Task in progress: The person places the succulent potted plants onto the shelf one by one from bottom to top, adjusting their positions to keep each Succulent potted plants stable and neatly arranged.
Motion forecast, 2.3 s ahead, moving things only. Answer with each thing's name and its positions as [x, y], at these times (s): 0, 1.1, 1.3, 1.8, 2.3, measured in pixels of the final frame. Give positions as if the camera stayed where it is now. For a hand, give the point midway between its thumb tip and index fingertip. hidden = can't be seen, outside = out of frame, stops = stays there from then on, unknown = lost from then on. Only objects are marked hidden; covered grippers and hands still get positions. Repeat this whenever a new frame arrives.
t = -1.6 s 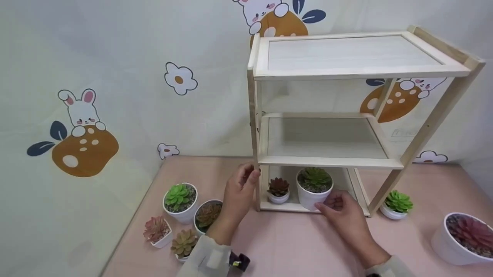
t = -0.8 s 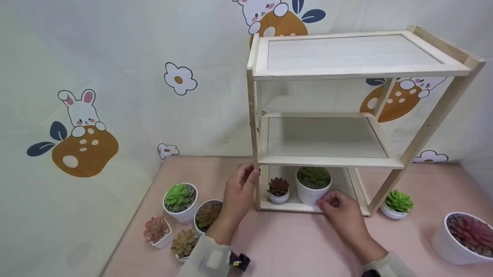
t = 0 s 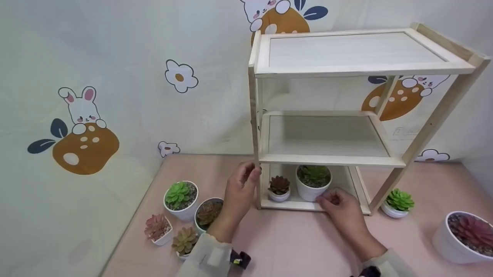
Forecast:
right hand: [318, 202] [321, 204] [322, 204] [330, 206] [350, 203]

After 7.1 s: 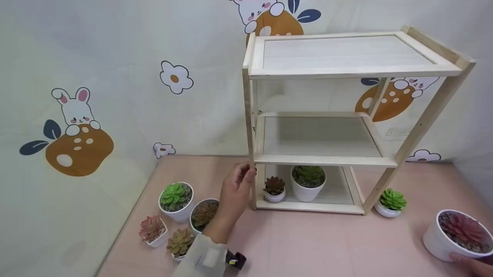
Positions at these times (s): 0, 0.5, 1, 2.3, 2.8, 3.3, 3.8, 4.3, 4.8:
red succulent in large white pot: hidden hidden [452, 233] [425, 228] [409, 221] [390, 218] [373, 214] [363, 212] [357, 210]

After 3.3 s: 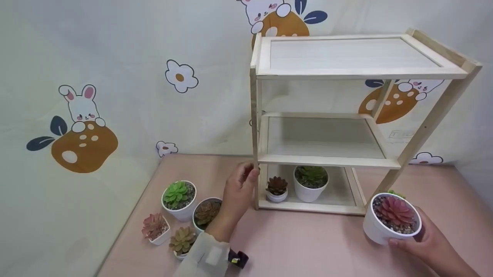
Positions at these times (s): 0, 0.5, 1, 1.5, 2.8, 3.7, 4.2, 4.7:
red succulent in large white pot: [392, 219] [376, 215] [365, 214] [359, 211] [354, 203] [349, 196] [348, 193] [347, 188]
right hand: [391, 222] [374, 217] [362, 217] [357, 214] [350, 207] [347, 201] [346, 202] [347, 207]

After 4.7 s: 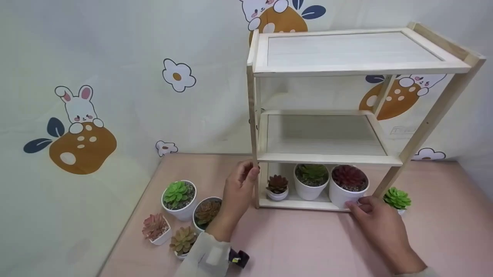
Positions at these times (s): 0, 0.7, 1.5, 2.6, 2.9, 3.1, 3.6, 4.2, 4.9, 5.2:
right hand: [348, 204] [349, 204] [348, 203] [349, 203] [351, 201] [353, 199] [365, 197] [393, 189] [400, 188] [397, 193]

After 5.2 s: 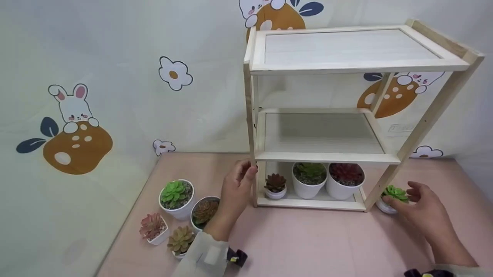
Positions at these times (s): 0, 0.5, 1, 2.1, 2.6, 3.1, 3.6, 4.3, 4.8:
bright green succulent in small ribbed pot: [391, 199] [393, 199] [393, 199] [394, 197] [398, 191] [401, 188] [405, 188] [418, 190] [406, 188]
right hand: [395, 192] [391, 201] [388, 203] [388, 199] [392, 195] [392, 192] [398, 190] [409, 189] [397, 188]

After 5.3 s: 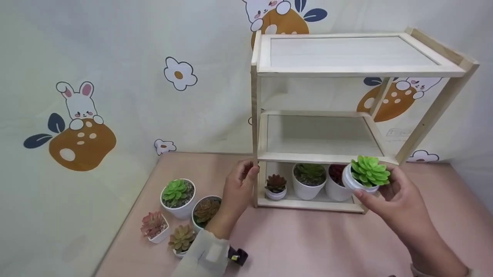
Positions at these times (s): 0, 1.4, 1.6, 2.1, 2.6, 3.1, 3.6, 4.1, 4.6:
bright green succulent in small ribbed pot: [365, 175] [299, 154] [297, 153] [294, 149] [292, 145] [291, 142] [288, 138] stops
right hand: [358, 180] [295, 160] [293, 159] [291, 158] [292, 153] stops

